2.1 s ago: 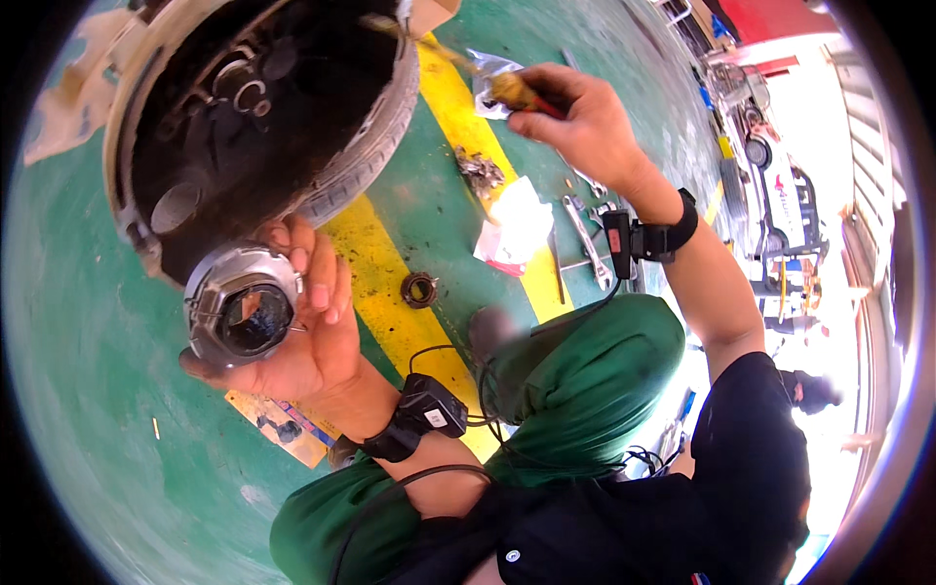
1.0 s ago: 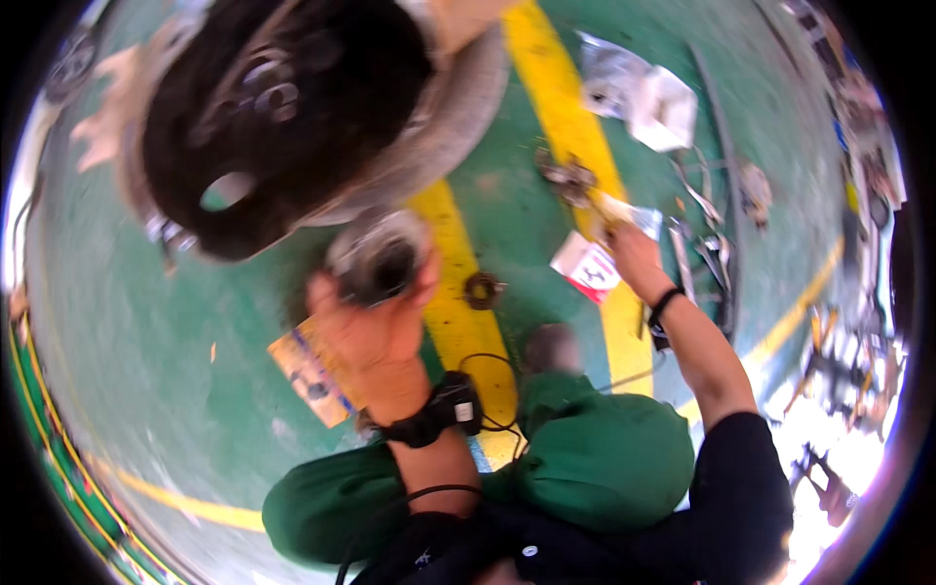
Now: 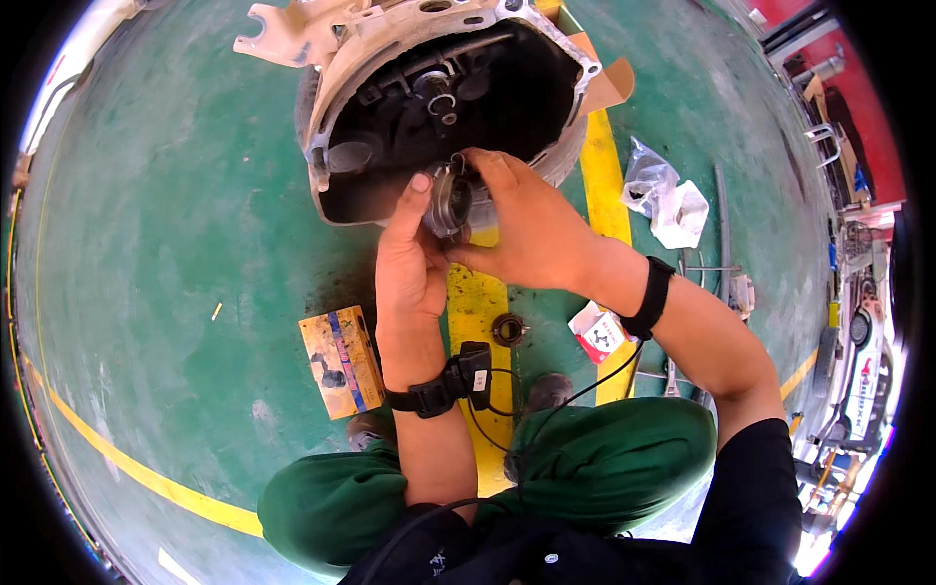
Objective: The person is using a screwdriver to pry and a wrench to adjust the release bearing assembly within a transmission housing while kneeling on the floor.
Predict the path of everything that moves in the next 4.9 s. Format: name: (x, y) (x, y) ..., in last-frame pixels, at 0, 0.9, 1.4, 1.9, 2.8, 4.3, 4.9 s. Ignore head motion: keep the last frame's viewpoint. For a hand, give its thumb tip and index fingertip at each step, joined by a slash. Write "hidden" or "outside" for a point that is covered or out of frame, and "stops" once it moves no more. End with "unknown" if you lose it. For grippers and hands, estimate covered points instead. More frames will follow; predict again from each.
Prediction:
metal clutch release bearing: (449, 199) (480, 198) (460, 206) (441, 238) (427, 177) (489, 188) (478, 176)
left hand: (415, 178)/(430, 175) (432, 200)/(471, 174) (414, 209)/(465, 186) (399, 238)/(443, 214) (411, 154)/(428, 162) (483, 173)/(488, 181) (481, 165)/(483, 177)
right hand: (465, 245)/(474, 154) (486, 235)/(514, 165) (626, 101)/(616, 96) (551, 62)/(532, 58) (550, 85)/(537, 81) (601, 71)/(593, 70) (491, 214)/(482, 149)

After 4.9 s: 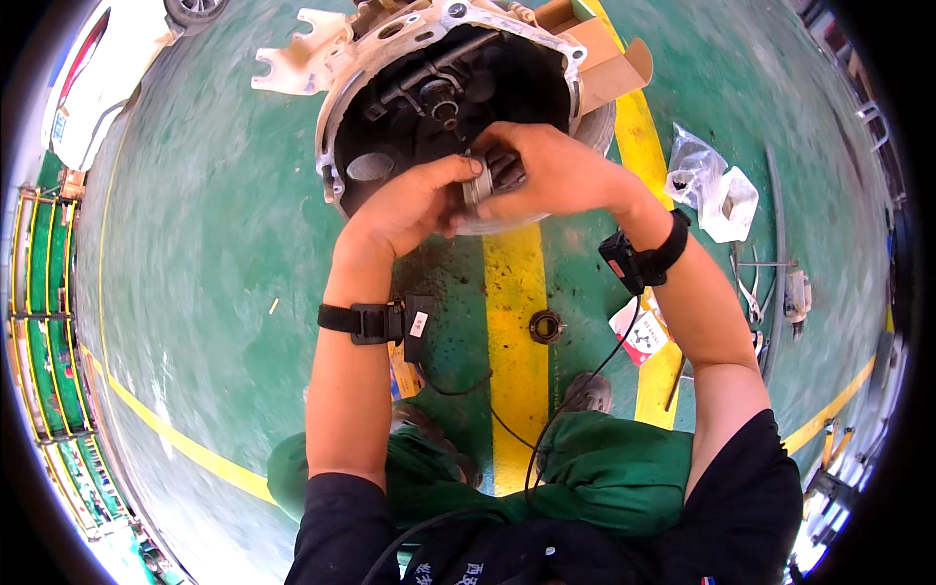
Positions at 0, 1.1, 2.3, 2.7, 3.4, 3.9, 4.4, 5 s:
metal clutch release bearing: (480, 177) (475, 134) (458, 126) (446, 125) (442, 129) (463, 125) (476, 128) (462, 128)
left hand: (478, 167)/(487, 178) (472, 133)/(480, 136) (433, 120)/(462, 127) (417, 117)/(451, 130) (409, 114)/(446, 127) (449, 117)/(473, 128) (466, 110)/(490, 124) (453, 108)/(478, 113)
right hand: (491, 213)/(485, 150) (591, 76)/(580, 66) (584, 86)/(575, 90) (577, 85)/(571, 96) (576, 84)/(568, 96) (611, 94)/(606, 107) (631, 100)/(624, 102) (610, 101)/(606, 85)

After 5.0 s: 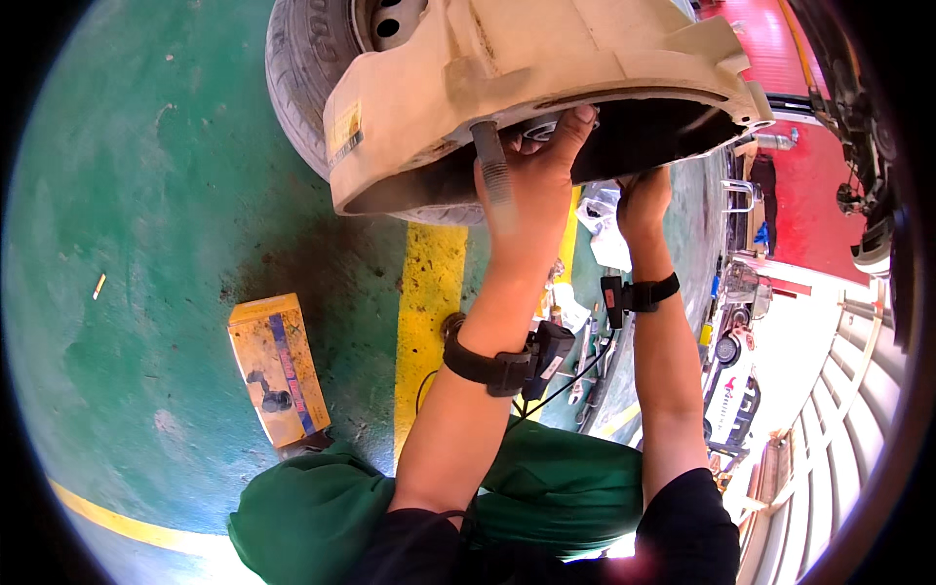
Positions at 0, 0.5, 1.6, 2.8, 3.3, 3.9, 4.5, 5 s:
metal clutch release bearing: (553, 127) (562, 124) (562, 131) (530, 166) (538, 131) (541, 119) (524, 116) (539, 120)
left hand: (584, 111)/(569, 116) (585, 105)/(567, 123) (564, 116)/(561, 134) (513, 160)/(516, 160) (523, 127)/(523, 121) (531, 110)/(520, 113) (511, 98)/(511, 109) (551, 107)/(528, 113)
right hand: (634, 155)/(634, 137) (624, 160)/(640, 139) (641, 131)/(622, 116) (631, 128)/(621, 106) (626, 129)/(610, 112) (635, 137)/(611, 128) (559, 115)/(534, 110) (557, 107)/(541, 92)

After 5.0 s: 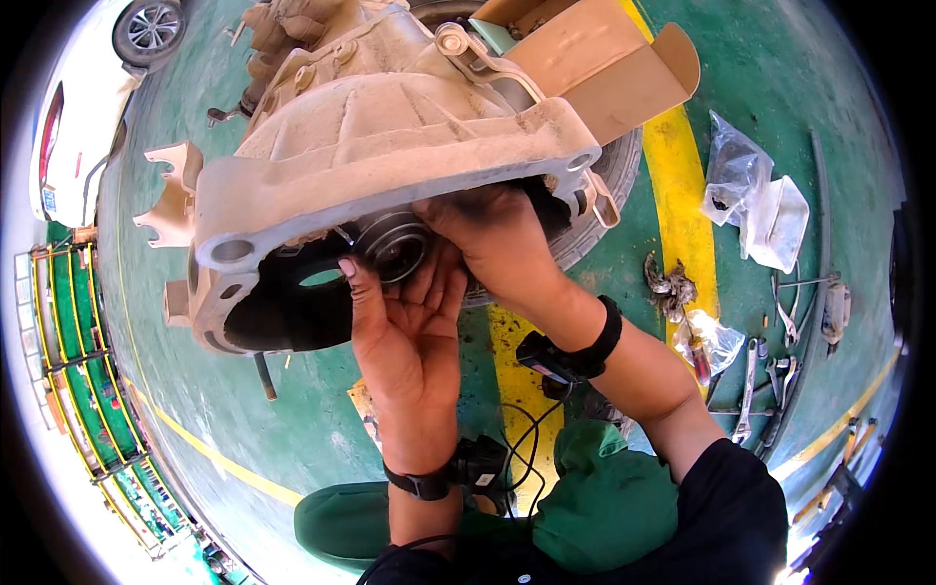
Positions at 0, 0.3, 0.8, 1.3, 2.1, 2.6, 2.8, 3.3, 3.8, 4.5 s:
metal clutch release bearing: (392, 244) (391, 247) (389, 249) (390, 249) (398, 243) (399, 241) (404, 239) (401, 236) (410, 269) hidden
left hand: (345, 263)/(396, 234) (333, 270)/(391, 238) (335, 263)/(393, 236) (339, 264)/(400, 227) (342, 266)/(406, 225) (344, 260)/(404, 221) (349, 260)/(406, 217) (358, 273)/(398, 224) (394, 271)/(418, 229) (501, 306)/(498, 269)
right hand: (425, 203)/(419, 187) (420, 207)/(417, 184) (415, 214)/(418, 187) (412, 192)/(411, 175) (414, 189)/(411, 186) (412, 188)/(418, 184) (419, 189)/(422, 182) (399, 252)/(426, 198) (415, 246)/(424, 214) (546, 226)/(541, 180)

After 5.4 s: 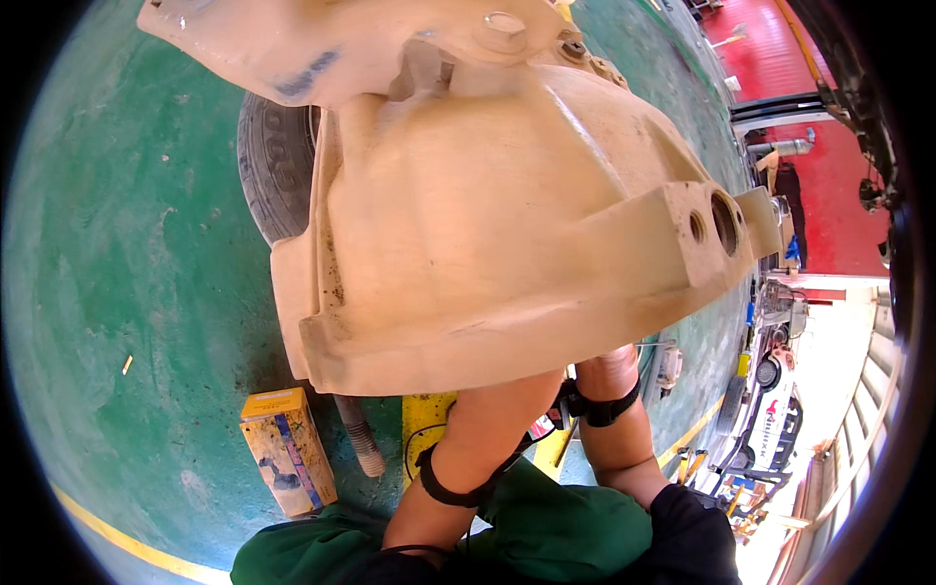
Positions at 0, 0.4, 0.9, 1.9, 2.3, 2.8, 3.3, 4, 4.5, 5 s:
metal clutch release bearing: hidden hidden hidden hidden hidden hidden (502, 251) (483, 233) (479, 255) (472, 246)
left hand: (548, 310)/(542, 273) (528, 305)/(516, 271) (506, 292)/(498, 261) (468, 263)/(477, 247) (489, 273)/(484, 257) (482, 269)/(470, 240) (463, 266)/(446, 215) (479, 251)/(465, 231) (467, 258)/(441, 237) (472, 257)/(431, 232)
right hand: (588, 266)/(570, 220) (585, 267)/(581, 191) (569, 256)/(555, 214) (561, 250)/(555, 225) (564, 254)/(558, 227) (553, 260)/(547, 199) (545, 244)/(528, 203) (514, 249)/(503, 221) (517, 232)/(511, 206) (516, 215)/(489, 193)

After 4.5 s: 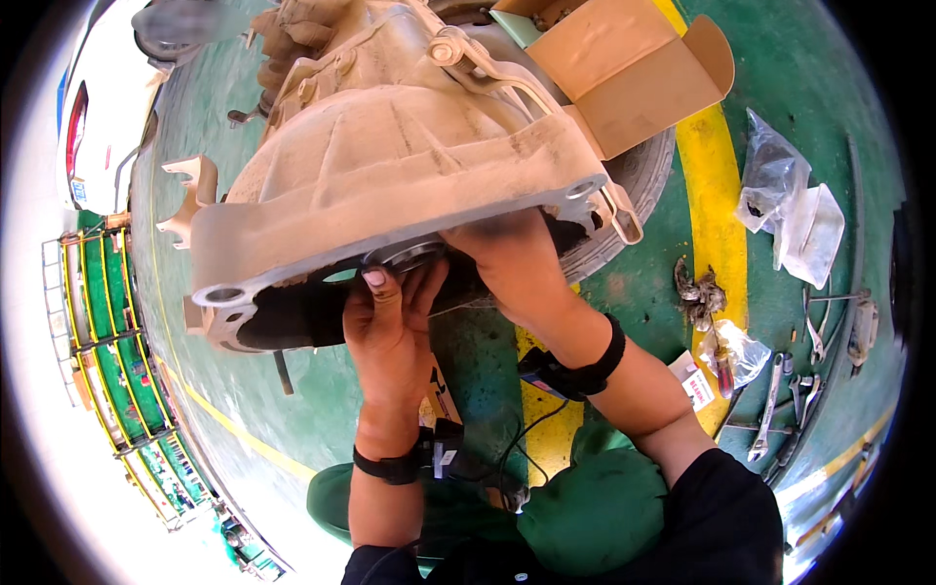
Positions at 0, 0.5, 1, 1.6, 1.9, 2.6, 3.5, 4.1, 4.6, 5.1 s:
metal clutch release bearing: (405, 254) (404, 247) (407, 244) (418, 235) (423, 233) (414, 238) (420, 245) (404, 252) (407, 250) (439, 230)
clutch release fork lever arm: (622, 214) (622, 214) (622, 214) (626, 206) (634, 205) (614, 235) (631, 244) stops
left hand: (370, 267)/(399, 241) (372, 266)/(388, 240) (373, 259)/(393, 232) (380, 250)/(402, 225) (385, 246)/(403, 220) (377, 251)/(401, 230) (388, 267)/(402, 232) (371, 277)/(388, 244) (375, 273)/(394, 245) (407, 250)/(427, 225)
right hand: (437, 221)/(441, 192) (433, 205)/(433, 184) (438, 201)/(435, 186) (631, 166)/(621, 196) (637, 169)/(630, 196) (624, 184)/(623, 217) (467, 268)/(485, 238) (437, 262)/(446, 218) (435, 261)/(436, 214) (442, 243)/(460, 193)

